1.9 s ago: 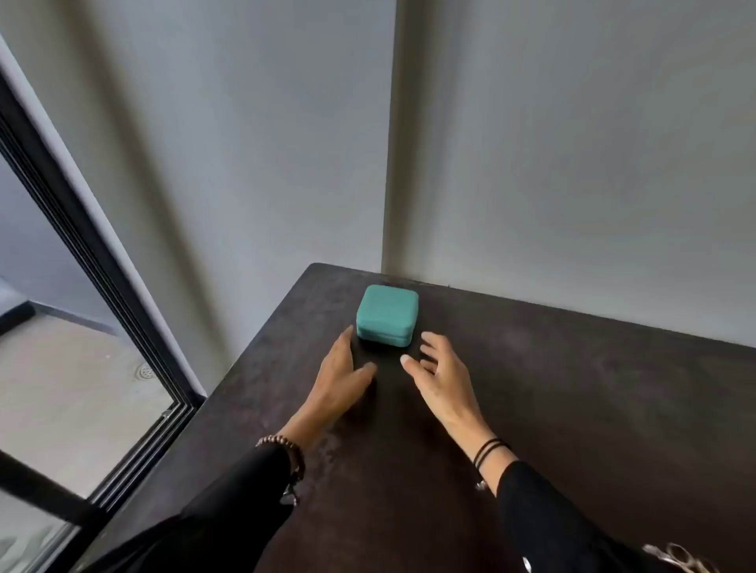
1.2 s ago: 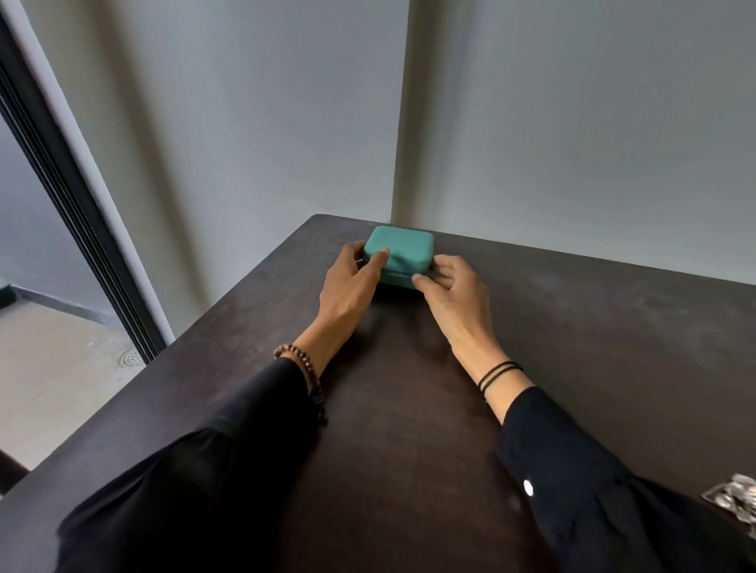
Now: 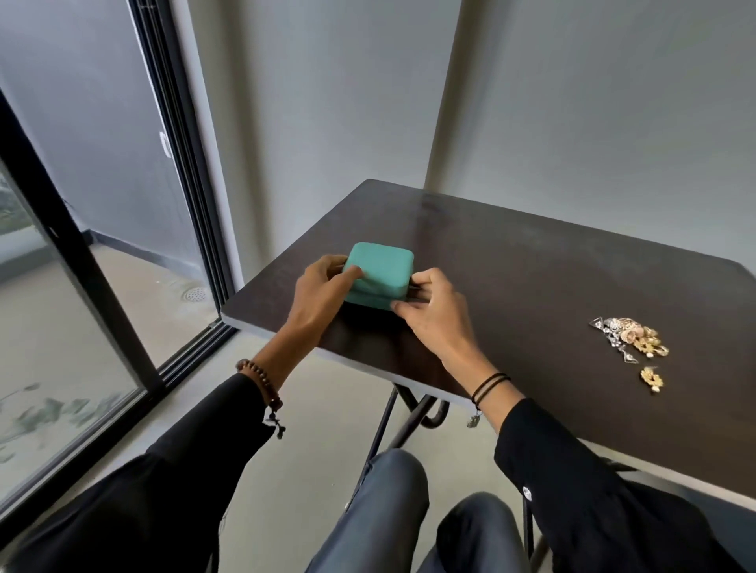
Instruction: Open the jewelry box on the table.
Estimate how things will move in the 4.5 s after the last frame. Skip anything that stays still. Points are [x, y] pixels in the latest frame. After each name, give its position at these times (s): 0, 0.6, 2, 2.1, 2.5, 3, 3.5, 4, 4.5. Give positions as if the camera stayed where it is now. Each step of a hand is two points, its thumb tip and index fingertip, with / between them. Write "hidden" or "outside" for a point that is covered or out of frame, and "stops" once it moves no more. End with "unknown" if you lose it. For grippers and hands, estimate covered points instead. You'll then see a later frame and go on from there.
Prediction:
teal jewelry box: [379, 274] [364, 293] [360, 287] [359, 288] [345, 281] [337, 280] [339, 277] [333, 291] [350, 289]
left hand: [359, 270]/[354, 261] [373, 339]/[342, 267] [360, 298]/[361, 279] [360, 300]/[356, 278] [354, 298]/[328, 260] [348, 302]/[332, 260] [350, 298]/[330, 260] [351, 310]/[320, 252] [354, 321]/[308, 234]
right hand: [397, 305]/[410, 283] [390, 330]/[399, 300] [404, 280]/[394, 275] [410, 283]/[398, 279] [399, 298]/[387, 296] [369, 300]/[363, 292] [368, 284]/[365, 283] [303, 261]/[297, 259] [331, 240]/[332, 240]

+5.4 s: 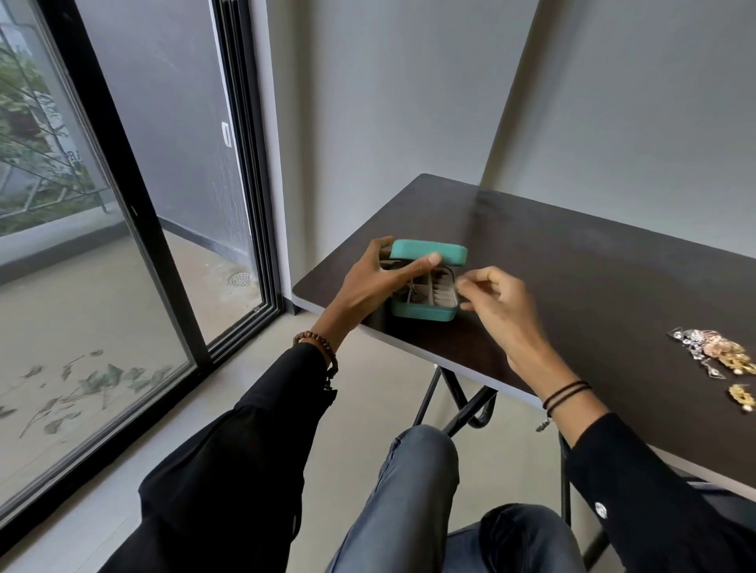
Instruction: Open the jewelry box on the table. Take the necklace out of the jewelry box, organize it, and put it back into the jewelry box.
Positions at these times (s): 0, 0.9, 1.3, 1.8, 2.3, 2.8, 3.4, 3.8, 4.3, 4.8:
thin gold pendant necklace: hidden [438, 271] [436, 270] [442, 249] [476, 248] [552, 320] [640, 300] [630, 337] [643, 329] [712, 345]
left hand: [434, 260]/[402, 242] [398, 232]/[398, 242] [397, 230]/[397, 238] [400, 230]/[400, 238] [424, 224]/[441, 222] [556, 250]/[554, 268] [606, 258]/[593, 271] [625, 242]/[612, 263] [679, 214]/[649, 252] [752, 206]/[713, 252]
right hand: [462, 280]/[458, 281] [444, 249]/[447, 265] [438, 242]/[439, 255] [453, 210]/[453, 212] [493, 210]/[488, 216] [591, 220]/[582, 223] [641, 256]/[634, 258] [647, 252]/[617, 269] [658, 241]/[643, 259] [733, 225]/[725, 265]

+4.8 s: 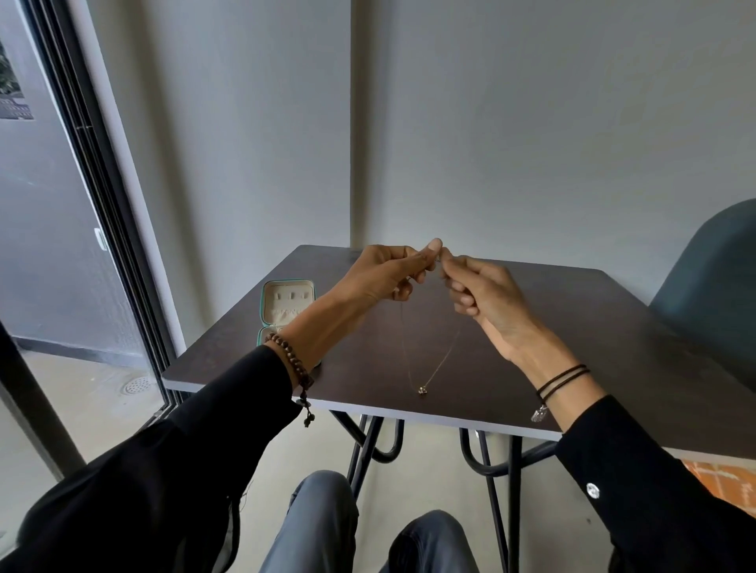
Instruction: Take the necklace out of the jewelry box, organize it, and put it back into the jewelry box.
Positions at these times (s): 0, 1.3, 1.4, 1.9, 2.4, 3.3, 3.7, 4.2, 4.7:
thin gold pendant necklace: [428, 332] [463, 354] [460, 356] [457, 358] [442, 350] stops
short silver necklace with diamond-shaped pendant: [287, 334] [287, 334] [287, 334] [287, 334] [287, 334] [275, 327] [270, 325] [299, 289] [332, 294]
left hand: [439, 242]/[433, 273] [451, 302]/[451, 303] [450, 303]/[449, 304] [428, 311]/[429, 304] [387, 304]/[389, 295] [268, 327]/[267, 316] [263, 325]/[264, 316] [300, 282]/[305, 298] [333, 261]/[353, 290]
right hand: [441, 254]/[442, 280] [461, 304]/[459, 299] [459, 306]/[456, 301] [442, 309]/[439, 303] [393, 301]/[393, 296] [291, 329]/[279, 326] [286, 315]/[287, 319] [318, 270]/[316, 270] [370, 260]/[368, 256]

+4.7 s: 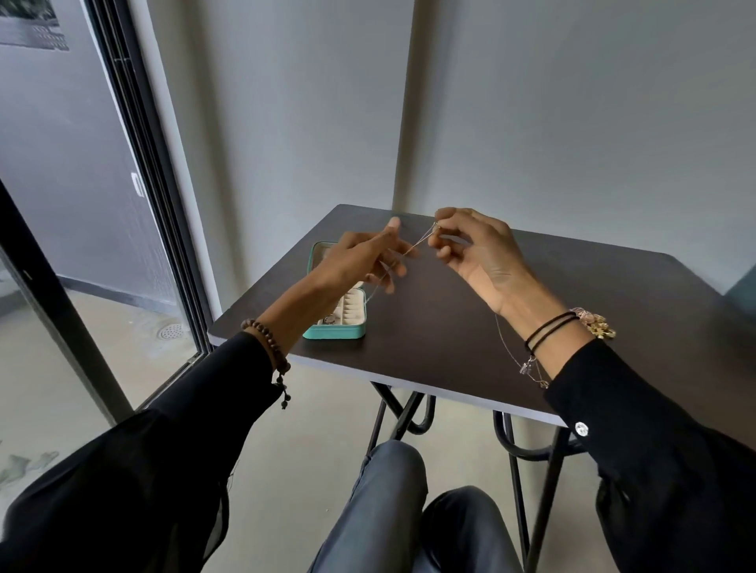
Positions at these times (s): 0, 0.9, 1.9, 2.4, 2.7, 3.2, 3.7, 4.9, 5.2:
short silver necklace with diamond-shaped pendant: [398, 260] [454, 291] [448, 318] [447, 319] [441, 316] stops
long silver necklace with round pendant: [327, 319] [327, 319] [327, 319] [327, 319] [325, 317] [320, 314] [305, 307] [334, 254] [341, 259]
left hand: [398, 222]/[415, 256] [468, 212]/[468, 230] [455, 275]/[450, 279] [429, 278]/[433, 271] [371, 279]/[375, 275] [307, 303]/[311, 296] [303, 296]/[302, 293] [319, 220]/[316, 240] [318, 185]/[317, 212]
right hand: [440, 224]/[438, 219] [478, 232]/[475, 224] [462, 281]/[465, 275] [450, 281]/[452, 275] [401, 284]/[405, 282] [340, 307]/[323, 302] [317, 299]/[303, 302] [353, 221]/[347, 219] [366, 211]/[361, 207]

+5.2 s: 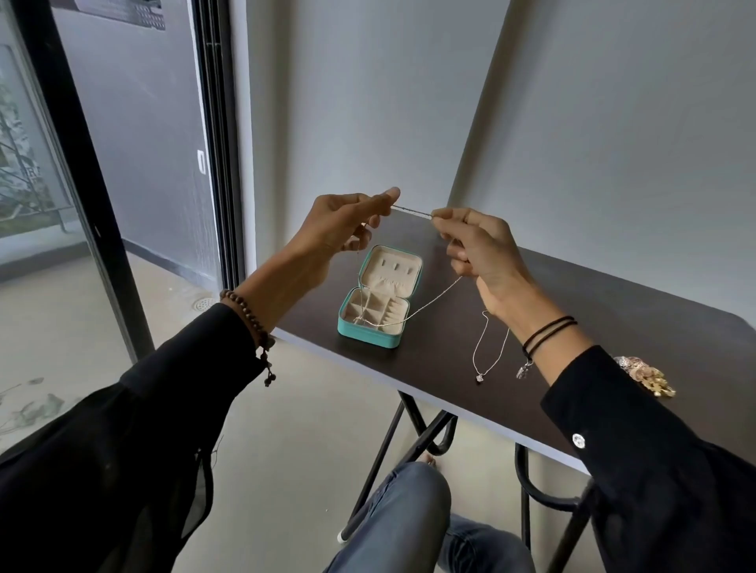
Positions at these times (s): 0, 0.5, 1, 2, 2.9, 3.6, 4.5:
thin gold pendant necklace: [566, 371] [566, 371] [566, 371] [566, 371] [566, 371] [566, 371] [602, 376]
long silver necklace with round pendant: [405, 269] [440, 261] [482, 249] [460, 297] [445, 333] [440, 320] [440, 320]
left hand: [397, 193]/[390, 219] [437, 173]/[432, 197] [487, 136]/[483, 164] [476, 226]/[471, 234] [450, 273]/[455, 272] [552, 324]/[546, 322] [569, 327]/[568, 314]
right hand: [437, 225]/[432, 221] [493, 190]/[500, 212] [546, 155]/[546, 172] [499, 213]/[499, 226] [468, 286]/[467, 274] [555, 329]/[557, 314] [576, 308]/[574, 306]

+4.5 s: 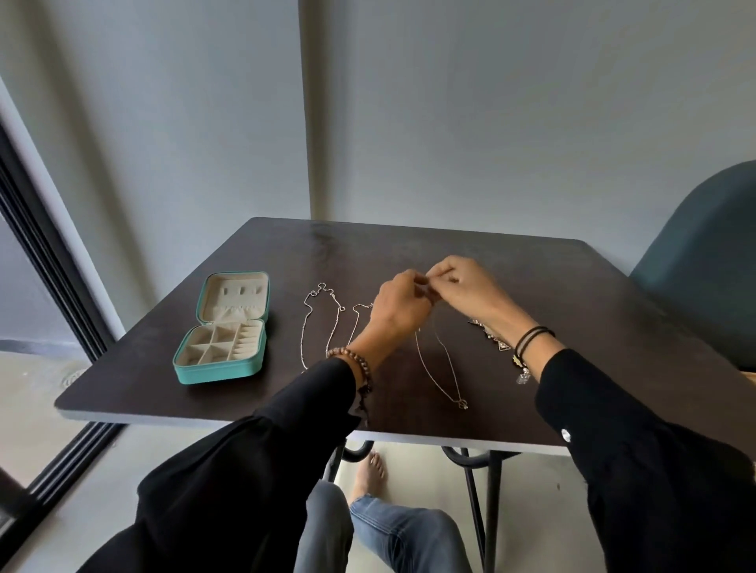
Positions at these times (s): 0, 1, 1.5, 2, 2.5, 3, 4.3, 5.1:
thin gold pendant necklace: [437, 354] [472, 340] [476, 340] [473, 320] [453, 336] [445, 347] [450, 367] [452, 386]
short silver necklace with diamond-shaped pendant: [359, 319] [359, 319] [359, 319] [359, 319] [359, 319] [359, 319] [359, 319] [363, 350]
left hand: [427, 301]/[426, 287] [439, 304]/[441, 318] [459, 381]/[461, 381] [452, 381]/[444, 376] [441, 404]/[441, 397] [461, 423]/[452, 409] [476, 436]/[473, 415] [355, 362]/[356, 359]
right hand: [428, 281]/[426, 280] [477, 212]/[486, 232] [479, 208]/[465, 218] [480, 200]/[471, 210] [451, 234]/[447, 241] [452, 267]/[443, 268] [444, 309]/[443, 311] [374, 310]/[372, 308]

